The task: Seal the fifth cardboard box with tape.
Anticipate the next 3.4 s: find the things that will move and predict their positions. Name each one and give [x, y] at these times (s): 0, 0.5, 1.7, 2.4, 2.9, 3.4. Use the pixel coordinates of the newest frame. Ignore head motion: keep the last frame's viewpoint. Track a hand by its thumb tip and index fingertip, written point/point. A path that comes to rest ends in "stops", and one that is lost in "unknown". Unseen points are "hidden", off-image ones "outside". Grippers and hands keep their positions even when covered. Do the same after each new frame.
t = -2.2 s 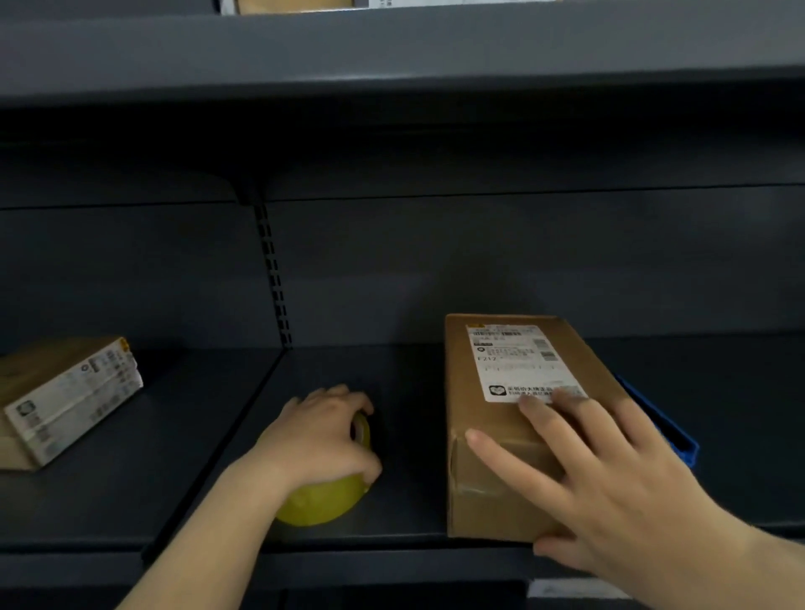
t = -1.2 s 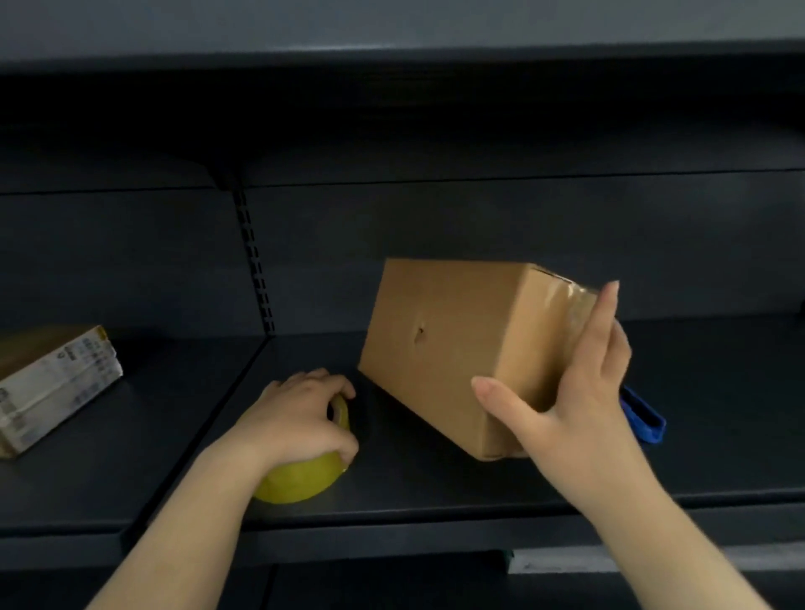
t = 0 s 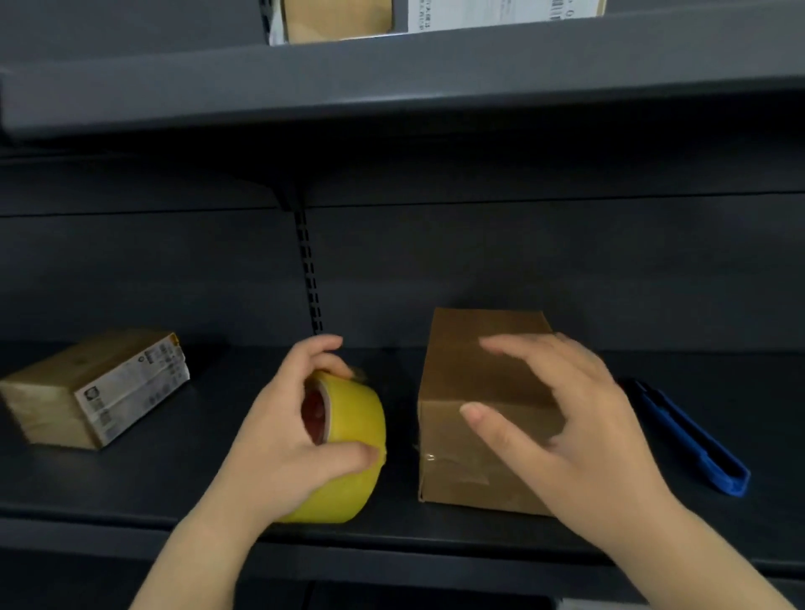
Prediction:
yellow roll of packing tape: [330, 450] [383, 465] [469, 471] [499, 496] [521, 513] [523, 512]
left hand: [378, 463]/[354, 340] [435, 504]/[412, 303] [542, 486]/[525, 464] unknown
right hand: [465, 406]/[463, 339] [392, 350]/[382, 339] [476, 240]/[477, 243] [476, 271]/[482, 273] [476, 295]/[480, 297] [475, 303]/[481, 303]

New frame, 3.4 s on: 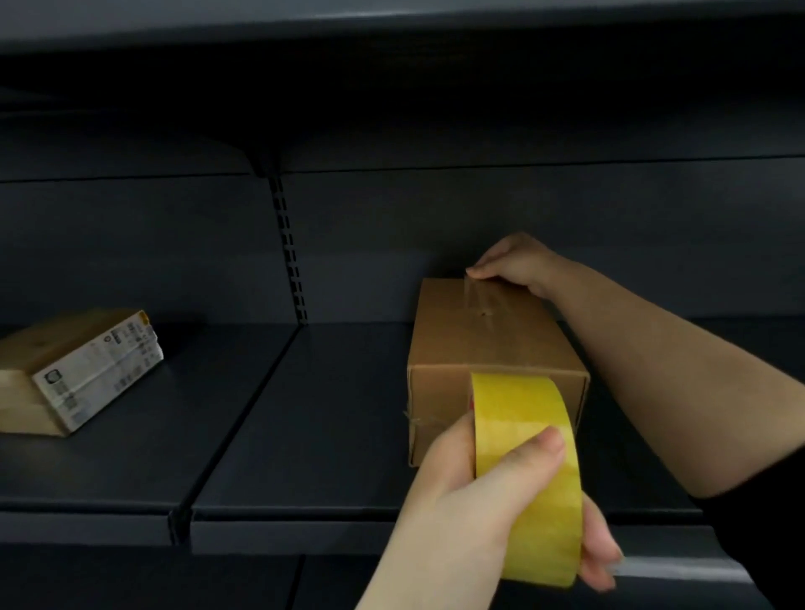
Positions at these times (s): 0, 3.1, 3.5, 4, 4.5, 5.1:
brown cardboard box with shipping label: [493, 358] hidden [469, 448] [451, 423] [459, 313] [466, 337]
yellow roll of packing tape: [526, 478] hidden outside [439, 528] [414, 510] [454, 465]

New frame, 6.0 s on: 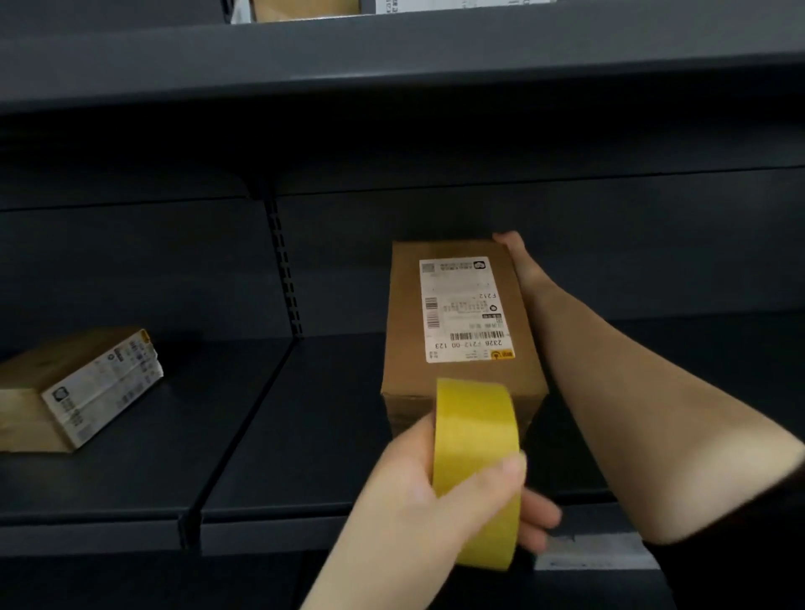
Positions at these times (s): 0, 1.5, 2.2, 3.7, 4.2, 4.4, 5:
brown cardboard box with shipping label: [462, 333] [440, 380] [452, 294] [447, 327] [444, 349] [443, 354] [417, 361]
yellow roll of packing tape: [475, 472] [410, 496] [440, 432] [451, 488] [455, 478] [448, 478] [430, 478]
left hand: [527, 471]/[524, 427] [474, 522]/[480, 486] [490, 470]/[484, 405] [486, 415]/[498, 458] [489, 485]/[494, 440] [478, 492]/[479, 438] [465, 489]/[465, 430]
right hand: [489, 233]/[482, 274] [498, 475]/[474, 331] [492, 354]/[486, 220] [468, 228]/[457, 266] [468, 262]/[459, 296] [462, 270]/[461, 311] [405, 314]/[415, 314]

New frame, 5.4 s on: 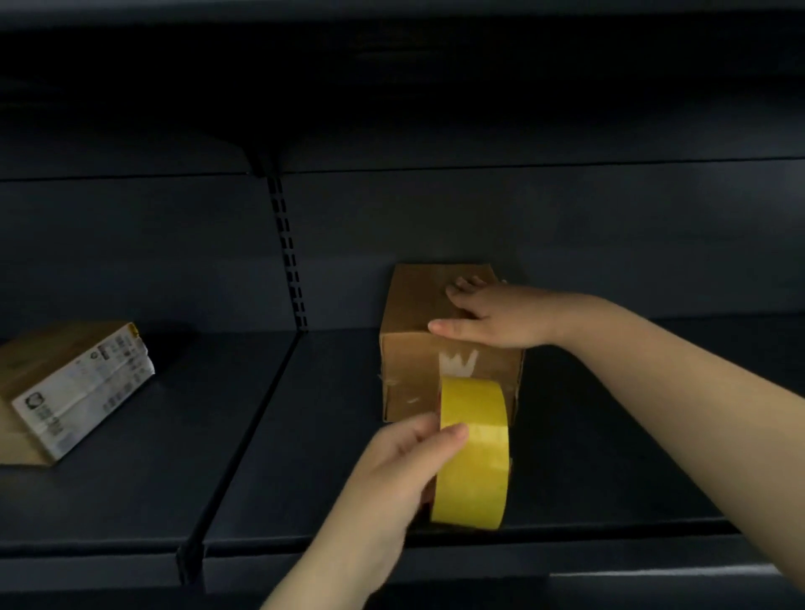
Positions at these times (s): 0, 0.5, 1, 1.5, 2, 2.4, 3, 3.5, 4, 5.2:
brown cardboard box with shipping label: [450, 337] [455, 334] [454, 328] [456, 335] [458, 329] [458, 329] [458, 329] [458, 329] [458, 329] [498, 391]
yellow roll of packing tape: [470, 453] [478, 446] [491, 447] [505, 471] [514, 474] [515, 475] [508, 473] [494, 477] [501, 482] [293, 417]
blue utility knife: hidden hidden hidden hidden [687, 400] [676, 353] [542, 367] [679, 402] [733, 424] [733, 424]
left hand: [477, 439]/[500, 435] [486, 461]/[450, 349] [496, 434]/[456, 337] [495, 405]/[458, 327] [511, 411]/[483, 325] [509, 409]/[480, 329] [503, 418]/[482, 333] [485, 414]/[471, 337] [496, 415]/[451, 313] [342, 354]/[300, 354]
right hand: [430, 332]/[443, 287] [439, 304]/[442, 286] [432, 308]/[443, 286] [435, 300]/[444, 282] [643, 380]/[685, 391] [648, 346]/[637, 311] [564, 354]/[487, 330] [647, 393]/[612, 373] [494, 322]/[466, 277] [508, 433]/[469, 339]

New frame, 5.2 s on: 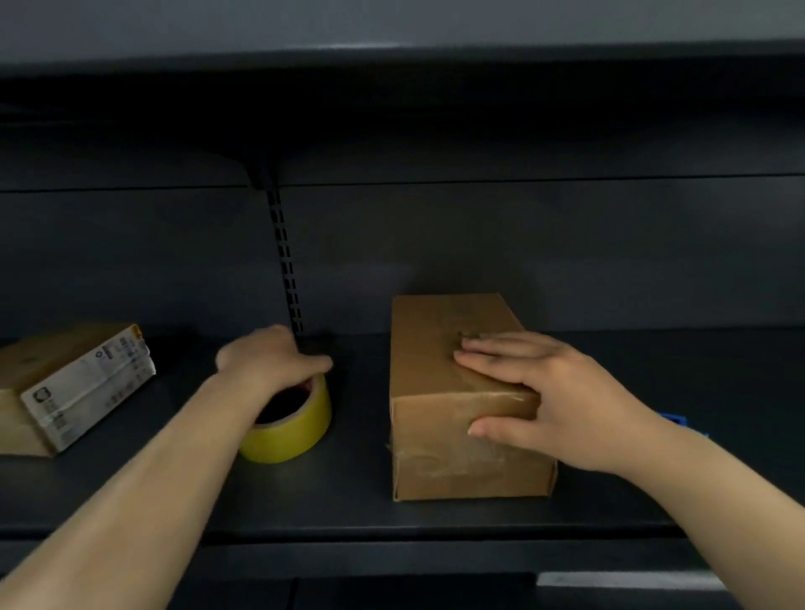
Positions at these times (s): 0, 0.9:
yellow roll of packing tape: [284, 418] [286, 400]
left hand: [332, 358]/[293, 357] [369, 331]/[372, 320]
right hand: [472, 432]/[443, 344] [562, 334]/[559, 294]

